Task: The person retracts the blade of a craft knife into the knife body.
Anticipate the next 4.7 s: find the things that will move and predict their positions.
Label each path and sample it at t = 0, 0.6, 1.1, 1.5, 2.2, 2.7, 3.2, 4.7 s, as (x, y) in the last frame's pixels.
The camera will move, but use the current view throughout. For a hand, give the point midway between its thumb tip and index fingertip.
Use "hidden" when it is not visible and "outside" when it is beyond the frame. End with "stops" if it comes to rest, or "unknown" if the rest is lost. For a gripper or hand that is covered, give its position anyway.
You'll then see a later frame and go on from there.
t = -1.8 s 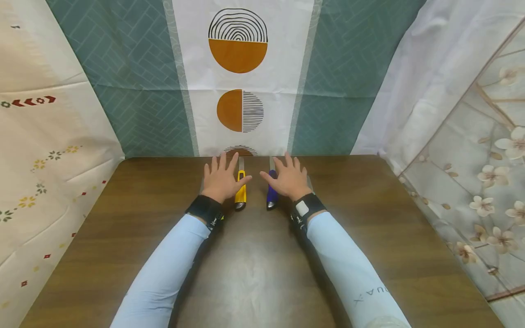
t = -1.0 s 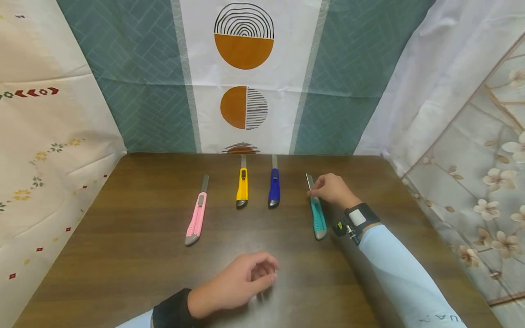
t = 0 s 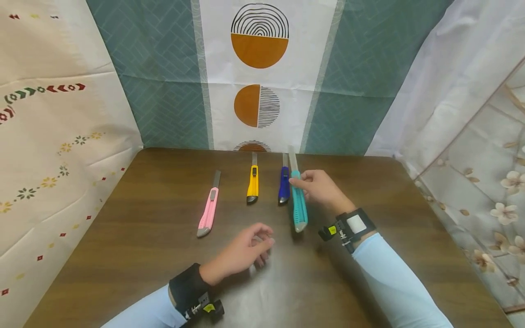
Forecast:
teal craft knife: (299, 198) (271, 190) (272, 190) stops
left hand: (271, 239) (269, 215) stops
right hand: (292, 184) (266, 177) (269, 177) stops

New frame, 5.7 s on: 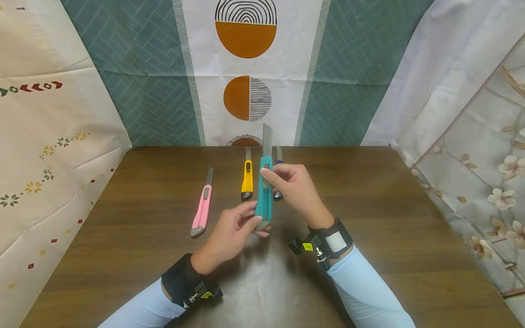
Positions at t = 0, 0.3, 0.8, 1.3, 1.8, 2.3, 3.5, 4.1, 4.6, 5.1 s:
right hand: (259, 175) (260, 179) (257, 179) (258, 180) (259, 184) (259, 185) (257, 184) (258, 188) stops

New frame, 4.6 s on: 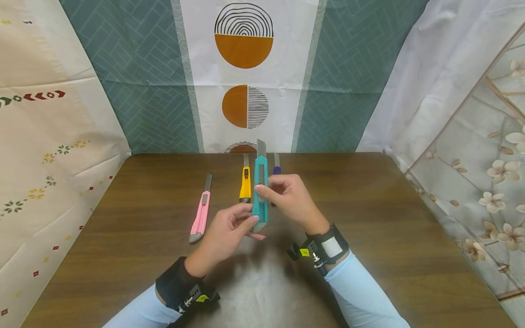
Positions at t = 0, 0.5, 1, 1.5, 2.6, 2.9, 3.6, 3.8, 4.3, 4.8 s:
right hand: (255, 192) (253, 192) (256, 198) (258, 200) (254, 202) (254, 200) (255, 205) stops

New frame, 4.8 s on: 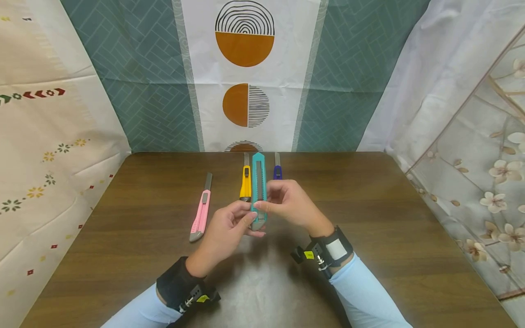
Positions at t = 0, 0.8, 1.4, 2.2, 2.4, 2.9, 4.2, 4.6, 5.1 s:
teal craft knife: (259, 190) (258, 191) (259, 191) (262, 197) (267, 201) (278, 216) (287, 228) stops
left hand: (257, 213) (258, 214) (258, 214) (260, 219) (264, 219) (275, 234) (287, 255) (288, 256) (282, 238)
right hand: (253, 204) (253, 206) (255, 206) (260, 206) (264, 209) (277, 215) (286, 228) (286, 226) (288, 216)

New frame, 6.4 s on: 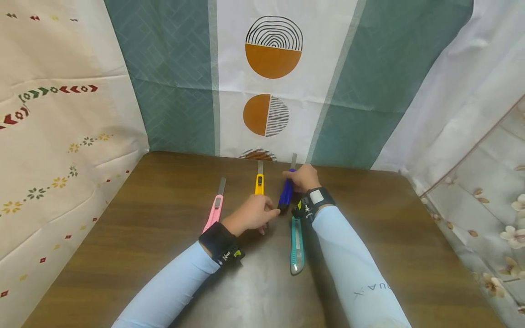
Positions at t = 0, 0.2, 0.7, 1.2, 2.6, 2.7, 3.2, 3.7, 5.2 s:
dark blue craft knife: (288, 189) (288, 186) (292, 204) (291, 215) (294, 217) (294, 217) (295, 216) (295, 216) (293, 212)
left hand: (275, 214) (274, 212) (287, 227) (285, 239) (287, 239) stops
right hand: (287, 176) (285, 175) (284, 188) (285, 196) (286, 198) stops

